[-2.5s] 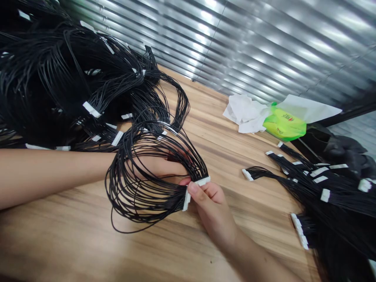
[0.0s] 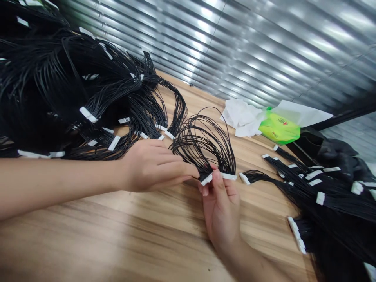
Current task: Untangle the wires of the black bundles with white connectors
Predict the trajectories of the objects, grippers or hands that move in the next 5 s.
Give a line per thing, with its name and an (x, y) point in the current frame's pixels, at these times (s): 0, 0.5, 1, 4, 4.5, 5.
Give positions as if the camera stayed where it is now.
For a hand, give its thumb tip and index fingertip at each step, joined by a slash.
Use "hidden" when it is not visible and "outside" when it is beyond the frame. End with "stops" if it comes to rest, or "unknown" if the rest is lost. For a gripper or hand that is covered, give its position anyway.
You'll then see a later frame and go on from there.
looped black wire bundle with white connectors: (204, 147) (203, 149) (199, 148) (139, 221) (162, 205) (175, 201)
left hand: (186, 175)/(195, 173) (183, 166)/(200, 168) (191, 172)/(182, 169) unknown
right hand: (216, 170)/(208, 168) (211, 170)/(202, 169) (203, 173)/(193, 173) (204, 205)/(197, 224) (215, 187)/(209, 195) (219, 185)/(214, 200)

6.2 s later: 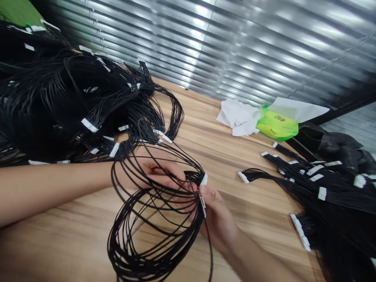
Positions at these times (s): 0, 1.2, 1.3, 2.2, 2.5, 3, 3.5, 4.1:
looped black wire bundle with white connectors: (159, 211) (160, 183) (162, 181) (191, 156) (188, 154) (207, 147) (198, 149) (199, 153)
left hand: (187, 181)/(187, 183) (184, 171)/(190, 170) (183, 167)/(189, 165) (184, 143)/(176, 134) (176, 135)/(170, 129) (176, 142)/(183, 118) (170, 131)/(171, 117) (182, 163)/(191, 162)
right hand: (200, 186)/(189, 189) (188, 186)/(175, 188) (189, 187)/(176, 189) (210, 168)/(203, 168) (213, 164)/(207, 164) (227, 157)/(223, 162) (215, 165)/(209, 164) (210, 166)/(202, 164)

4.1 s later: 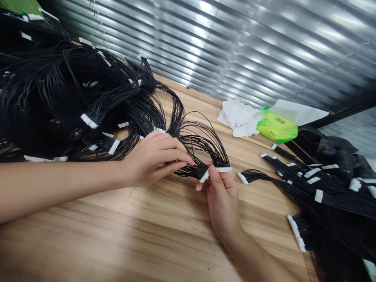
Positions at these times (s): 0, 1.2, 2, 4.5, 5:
looped black wire bundle with white connectors: (200, 153) (196, 153) (202, 152) (179, 172) (197, 165)
left hand: (183, 162)/(191, 162) (174, 191)/(181, 196) (176, 153)/(164, 153) unknown
right hand: (211, 166)/(203, 164) (217, 162)/(213, 164) (217, 166)/(213, 169) (213, 180)/(206, 178) (221, 174)/(221, 173)

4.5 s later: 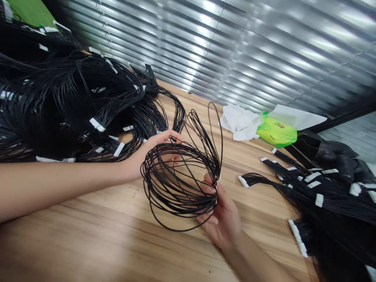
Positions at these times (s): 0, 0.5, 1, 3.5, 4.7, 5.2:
looped black wire bundle with white connectors: (182, 174) (199, 167) (191, 168) (173, 180) (193, 162) (206, 146)
right hand: (215, 182)/(207, 180) (222, 176)/(222, 176) (222, 178)/(215, 176) (203, 186)/(193, 187) (217, 173)/(207, 175) (222, 164)/(214, 164)

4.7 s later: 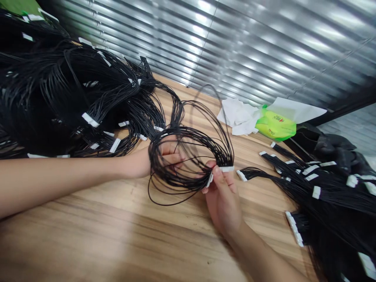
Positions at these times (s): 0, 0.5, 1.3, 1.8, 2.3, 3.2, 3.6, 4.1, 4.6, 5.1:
looped black wire bundle with white connectors: (190, 157) (204, 141) (190, 144) (195, 145) (193, 150) (194, 152) (188, 154) stops
left hand: (184, 156)/(187, 137) (168, 124)/(176, 116) (177, 133)/(164, 110) (178, 143)/(175, 125) (181, 147)/(183, 131) (183, 176)/(189, 182) (178, 139)/(177, 138) (184, 159)/(186, 158) (186, 160)/(183, 157) (183, 161)/(185, 162)
right hand: (214, 168)/(205, 169) (220, 159)/(212, 158) (201, 165)/(193, 168) (206, 163)/(198, 164) (208, 164)/(199, 165) (204, 165)/(195, 167) (203, 165)/(194, 166) (203, 165)/(194, 166) (201, 164)/(192, 169) (200, 165)/(189, 169)

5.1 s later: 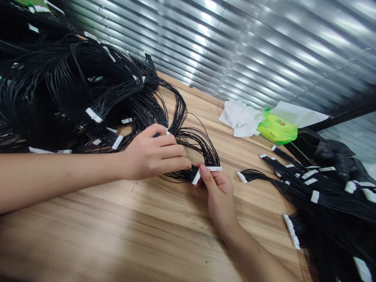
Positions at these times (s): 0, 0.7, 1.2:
looped black wire bundle with white connectors: (191, 154) (191, 155) (179, 166)
left hand: (185, 160)/(187, 161) (190, 163)/(185, 160) (147, 119)/(154, 142)

